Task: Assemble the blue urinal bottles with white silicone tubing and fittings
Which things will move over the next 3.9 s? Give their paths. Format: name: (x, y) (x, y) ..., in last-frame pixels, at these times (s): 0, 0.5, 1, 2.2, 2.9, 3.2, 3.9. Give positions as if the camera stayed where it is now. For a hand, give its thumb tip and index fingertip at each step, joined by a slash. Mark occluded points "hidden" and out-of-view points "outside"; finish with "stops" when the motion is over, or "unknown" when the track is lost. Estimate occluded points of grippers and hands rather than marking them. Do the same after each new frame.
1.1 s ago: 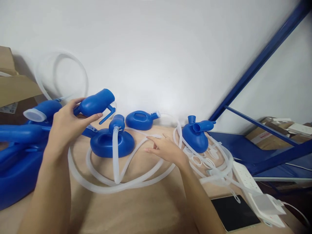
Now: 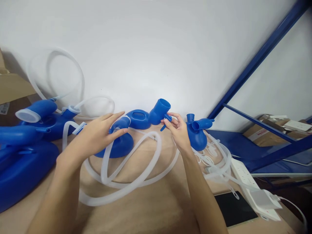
blue funnel receiver with handle: (159, 112) (119, 100) (125, 103) (119, 107) stops
white silicone tube: (162, 175) (162, 175) (162, 175) (165, 184) (165, 185) stops
left hand: (129, 128)/(125, 112) (122, 136)/(121, 124) (120, 136)/(121, 124) (121, 134)/(122, 121) (122, 135)/(123, 123) stops
right hand: (164, 119)/(166, 114) (139, 115)/(142, 112) (137, 115)/(141, 110) (152, 117)/(153, 114) (157, 123)/(154, 111) (160, 119)/(157, 114) (161, 119)/(155, 114)

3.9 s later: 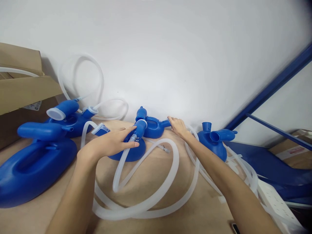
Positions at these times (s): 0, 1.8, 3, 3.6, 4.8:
blue funnel receiver with handle: (139, 129) (139, 129) (139, 129) (141, 131) (144, 133)
blue urinal bottle: (153, 127) (154, 127) (154, 131) (153, 133) (166, 142)
white silicone tube: (181, 203) (190, 206) (220, 222) (220, 223) outside
white flip cap with ring: (141, 121) (141, 121) (141, 121) (144, 123) (149, 126)
right hand: (174, 125)/(169, 119) (177, 122)/(173, 120) (168, 125)/(173, 130) (168, 128)/(173, 132) (211, 152)/(204, 142)

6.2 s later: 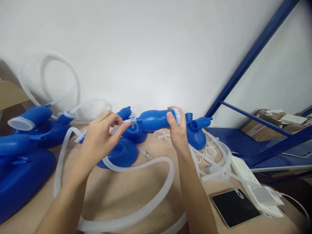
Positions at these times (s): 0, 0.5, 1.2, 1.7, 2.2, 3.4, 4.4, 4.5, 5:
blue funnel receiver with handle: (156, 120) (159, 118) (157, 123) (153, 125) (158, 126) (143, 139) (132, 133) (132, 132) (139, 139)
white silicone tube: (146, 208) (147, 205) (148, 206) (143, 201) (155, 218) (188, 200) stops
white flip cap with ring: (177, 117) (184, 118) (179, 120) (172, 121) (179, 120) (158, 125) (162, 114) (154, 108) (159, 123)
left hand: (130, 123)/(121, 129) (138, 121)/(130, 134) (129, 122)/(128, 122) (141, 130)/(137, 134) (147, 131)/(134, 141) (148, 148)/(146, 129) (134, 134)/(138, 124) (135, 131)/(138, 124) (144, 148)/(140, 133)
right hand: (166, 111)/(167, 110) (170, 116)/(178, 108) (167, 117)/(171, 109) (158, 120)/(165, 111) (165, 120)/(172, 112) (159, 123)/(149, 117) (147, 130)/(145, 121) (147, 125)/(146, 131) (164, 116)/(159, 125)

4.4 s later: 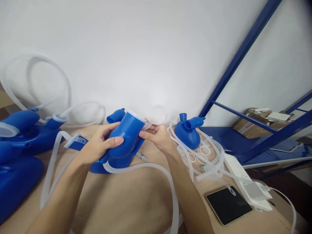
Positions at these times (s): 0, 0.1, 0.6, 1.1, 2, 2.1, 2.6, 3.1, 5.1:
blue funnel receiver with handle: (125, 135) (125, 134) (132, 141) (139, 149) (140, 147) (140, 148) (132, 148) (133, 148) (148, 167)
white silicone tube: (175, 198) (175, 198) (175, 198) (175, 198) (175, 198) (175, 198) (175, 198) (175, 198) (148, 214)
white flip cap with ring: (155, 116) (147, 109) (153, 124) (138, 118) (143, 124) (140, 123) (184, 121) hidden (203, 151)
left hand: (125, 137)/(130, 127) (125, 134)/(131, 126) (136, 150)/(133, 135) (137, 160)/(136, 155) (141, 157)/(138, 152) (141, 159)/(138, 154) (131, 159)/(134, 143) (136, 160)/(134, 139) (59, 126)/(51, 127)
right hand: (138, 133)/(137, 123) (138, 127)/(138, 133) (155, 118)/(151, 127) (146, 124)/(147, 136) (150, 121)/(147, 133) (148, 121)/(146, 133) (193, 126)/(194, 135) (214, 139)/(215, 140) (139, 163)/(142, 157)

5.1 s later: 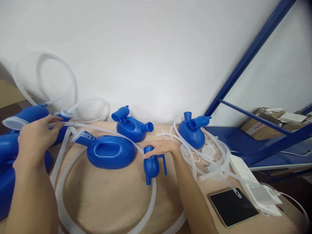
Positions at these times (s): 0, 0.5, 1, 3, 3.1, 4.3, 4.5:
blue funnel receiver with handle: (151, 164) (121, 177) (139, 170) (131, 174) (132, 174) (143, 172) (143, 172)
blue urinal bottle: (111, 152) (111, 152) (123, 157) (121, 156) (122, 157) (128, 158) (128, 158)
white silicone tube: (151, 209) (151, 209) (148, 209) hidden (154, 208) (158, 209) (158, 209)
white bottle neck ring: (78, 135) (78, 135) (94, 143) (95, 144) (95, 144) (102, 146) (102, 146)
left hand: (66, 121)/(59, 121) (73, 126)/(72, 124) (81, 134)/(76, 136) unknown
right hand: (142, 159)/(145, 154) (115, 183)/(117, 164) (130, 175)/(140, 159) (124, 172)/(125, 156) (125, 173)/(125, 157) (137, 176)/(134, 160) (136, 174)/(134, 160)

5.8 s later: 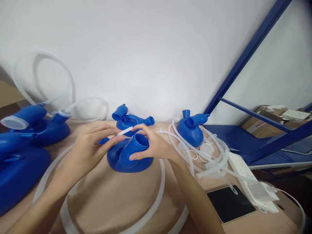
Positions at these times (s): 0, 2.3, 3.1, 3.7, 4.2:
blue funnel receiver with handle: (133, 150) (121, 149) (145, 126) stops
blue urinal bottle: (127, 159) (120, 170) (140, 145) stops
large blue urinal bottle with funnel: (20, 174) (20, 174) (20, 174) (37, 165) (46, 161)
left hand: (125, 139)/(124, 138) (114, 134)/(121, 136) unknown

